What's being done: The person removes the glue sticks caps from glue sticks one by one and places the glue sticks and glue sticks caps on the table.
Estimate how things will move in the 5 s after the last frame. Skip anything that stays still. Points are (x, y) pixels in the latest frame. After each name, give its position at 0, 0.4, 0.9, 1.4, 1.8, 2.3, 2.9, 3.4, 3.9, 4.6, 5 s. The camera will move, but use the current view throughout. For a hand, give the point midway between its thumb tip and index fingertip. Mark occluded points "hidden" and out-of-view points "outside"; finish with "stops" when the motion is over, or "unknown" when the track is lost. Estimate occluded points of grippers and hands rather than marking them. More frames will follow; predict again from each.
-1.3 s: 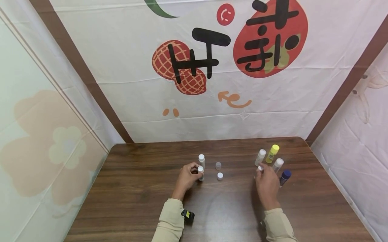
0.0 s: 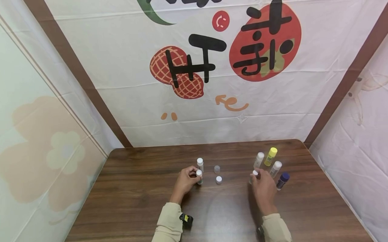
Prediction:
small teal glue stick: (252, 180) (251, 180) (251, 180) (251, 180) (250, 180) (239, 178) (232, 178) (226, 178) (220, 183) (214, 186) (212, 186)
small white cap: (255, 173) (255, 173) (254, 173) (254, 173) (255, 173) (247, 171) (241, 172) (235, 174) (229, 177) (221, 181) (220, 182)
left hand: (193, 175) (193, 176) (192, 176) (193, 175) (193, 176) (193, 173) (187, 173) (188, 175) (194, 179) (202, 183) (206, 185)
right hand: (246, 172) (245, 172) (245, 172) (246, 171) (246, 171) (238, 169) (231, 169) (225, 173) (219, 176) (211, 179) (209, 180)

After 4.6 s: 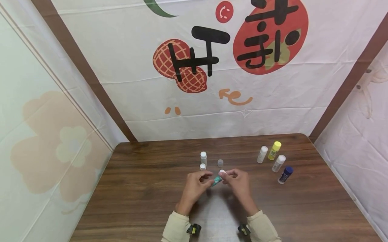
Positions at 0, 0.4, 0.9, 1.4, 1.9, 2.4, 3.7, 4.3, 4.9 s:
small teal glue stick: (217, 180) (215, 180) (214, 181) (214, 180) (212, 181) (207, 178) (205, 181) stops
left hand: (205, 177) (210, 179) (210, 180) (209, 179) (207, 180) (201, 178) (197, 181) stops
right hand: (214, 173) (212, 174) (211, 176) (211, 175) (211, 173) (214, 172) (216, 184) stops

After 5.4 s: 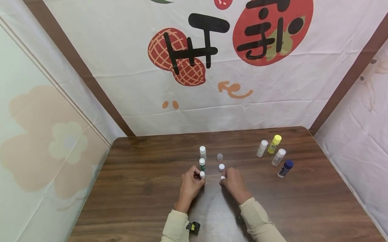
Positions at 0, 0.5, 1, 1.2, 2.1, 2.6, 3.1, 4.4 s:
right hand: (215, 180) (214, 181) (222, 174) (233, 165) (254, 150) (253, 145) stops

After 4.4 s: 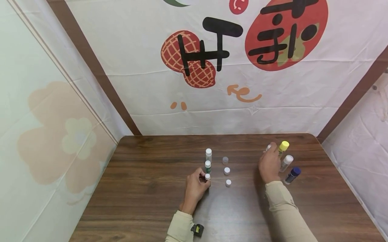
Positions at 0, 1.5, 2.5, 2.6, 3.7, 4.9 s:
white glue stick: (267, 150) (255, 156) (242, 161) (241, 161) (229, 167) (221, 171)
clear plastic cap: (269, 147) (264, 151) (254, 157) (252, 157) (242, 163) (231, 166)
left hand: (199, 180) (199, 180) (199, 179) (199, 179) (205, 172) (216, 172)
right hand: (261, 148) (255, 150) (243, 155) (243, 156) (232, 161) (222, 164)

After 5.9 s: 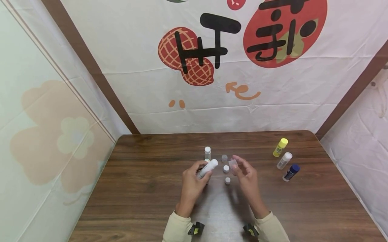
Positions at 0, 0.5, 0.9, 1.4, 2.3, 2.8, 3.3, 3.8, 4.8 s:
white glue stick: (208, 168) (203, 173) (202, 178) (204, 180) (203, 185) (205, 187) stops
clear plastic cap: (233, 164) (233, 172) (230, 182) (229, 191) stops
left hand: (201, 168) (196, 172) (196, 178) (197, 181) (197, 185) (198, 187) stops
right hand: (225, 161) (225, 171) (222, 181) (221, 187) (220, 191) (221, 191) (221, 191) (224, 183) (277, 167)

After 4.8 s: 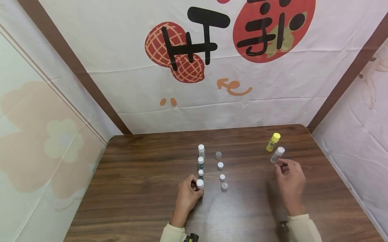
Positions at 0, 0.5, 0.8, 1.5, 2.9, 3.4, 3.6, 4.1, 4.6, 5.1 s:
dark blue glue stick: (281, 169) (281, 170) (281, 170) (266, 167) (223, 172) (216, 179) (215, 178) (214, 178) (211, 177) (194, 170)
dark blue cap: (287, 163) (287, 163) (287, 163) (277, 162) (236, 168) (228, 173) (227, 173) (225, 172) (224, 167) (230, 166)
left hand: (192, 188) (192, 188) (192, 188) (192, 188) (195, 181) (208, 179) (210, 178) (209, 177) (206, 176) (187, 166)
right hand: (270, 163) (276, 161) (277, 161) (268, 160) (229, 166) (222, 170) (221, 171) (217, 169) (217, 165) (223, 163)

